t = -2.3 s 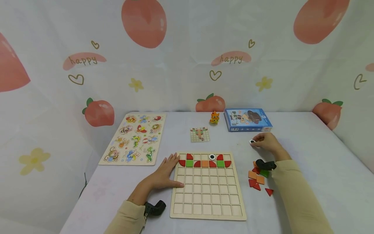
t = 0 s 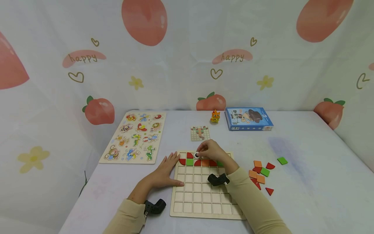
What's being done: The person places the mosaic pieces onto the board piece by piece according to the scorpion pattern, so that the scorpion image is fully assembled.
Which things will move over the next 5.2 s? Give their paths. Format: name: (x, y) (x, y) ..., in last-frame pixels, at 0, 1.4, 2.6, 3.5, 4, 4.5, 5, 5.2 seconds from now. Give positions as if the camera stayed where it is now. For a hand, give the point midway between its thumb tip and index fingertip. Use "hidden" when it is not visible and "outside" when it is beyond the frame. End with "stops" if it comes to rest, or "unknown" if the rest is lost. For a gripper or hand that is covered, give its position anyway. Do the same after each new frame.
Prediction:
green square tile: (282, 161) (282, 161) hidden (282, 160) (281, 160) (269, 155) (246, 158) (238, 156)
right hand: (195, 155) (209, 151) (262, 157) (283, 162) (282, 163) (269, 156) (246, 158) (238, 157)

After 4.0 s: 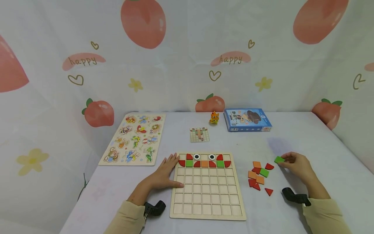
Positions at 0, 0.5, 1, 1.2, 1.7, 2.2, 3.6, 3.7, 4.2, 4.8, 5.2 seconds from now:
green square tile: (279, 160) (268, 156) (245, 158) (238, 157) (220, 159) (213, 170) stops
right hand: (281, 163) (268, 157) (245, 159) (237, 157) (219, 160) (212, 169) (221, 167) (225, 167) (245, 166) (261, 171) (263, 175)

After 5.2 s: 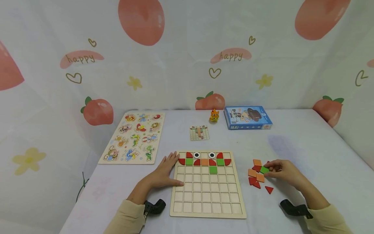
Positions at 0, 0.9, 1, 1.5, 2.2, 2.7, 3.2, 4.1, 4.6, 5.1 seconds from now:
green square tile: (265, 170) (265, 168) (262, 166) (239, 163) (204, 165) (197, 168) stops
right hand: (263, 173) (263, 170) (261, 168) (238, 164) (203, 165) (195, 167) (195, 169) (195, 169) (209, 159) (237, 153)

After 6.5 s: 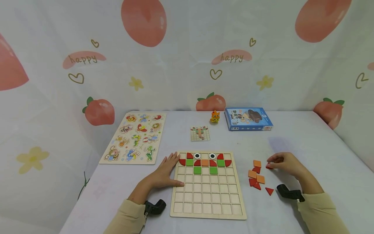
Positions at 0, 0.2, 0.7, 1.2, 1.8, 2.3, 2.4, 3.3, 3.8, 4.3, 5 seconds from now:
red quarter-circle tile: (269, 166) (269, 166) (269, 166) (268, 166) (253, 164) (227, 169) (224, 171) (215, 178) stops
right hand: (266, 165) (266, 166) (266, 168) (266, 168) (249, 166) (225, 169) (222, 170) (212, 178) (213, 181) (217, 177) (245, 173)

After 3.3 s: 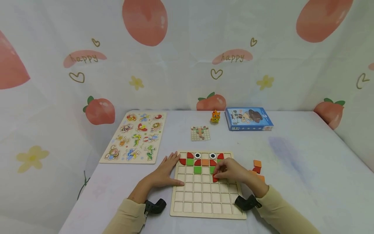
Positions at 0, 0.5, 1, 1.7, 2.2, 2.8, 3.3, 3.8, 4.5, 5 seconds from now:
red quarter-circle tile: (253, 182) (253, 182) (253, 182) (253, 182) (253, 182) (253, 181) (250, 178) (233, 172) (207, 175) (199, 174)
right hand: (213, 178) (213, 181) (217, 177) (245, 173) (250, 183) (251, 185) (248, 180) (229, 175) (206, 176) (197, 175)

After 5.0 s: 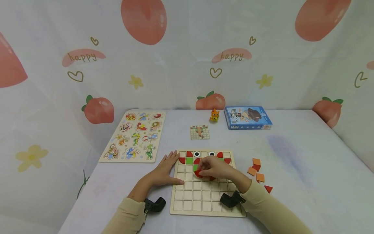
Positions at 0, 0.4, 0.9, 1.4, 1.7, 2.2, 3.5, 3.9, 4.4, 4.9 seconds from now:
orange square tile: (252, 171) (252, 171) (252, 171) (252, 171) (252, 171) hidden (252, 171) (252, 171) (241, 169) (219, 167)
right hand: (197, 174) (194, 177) (195, 177) (196, 177) (201, 174) (220, 166) (248, 172) (248, 172) (238, 168) (216, 165)

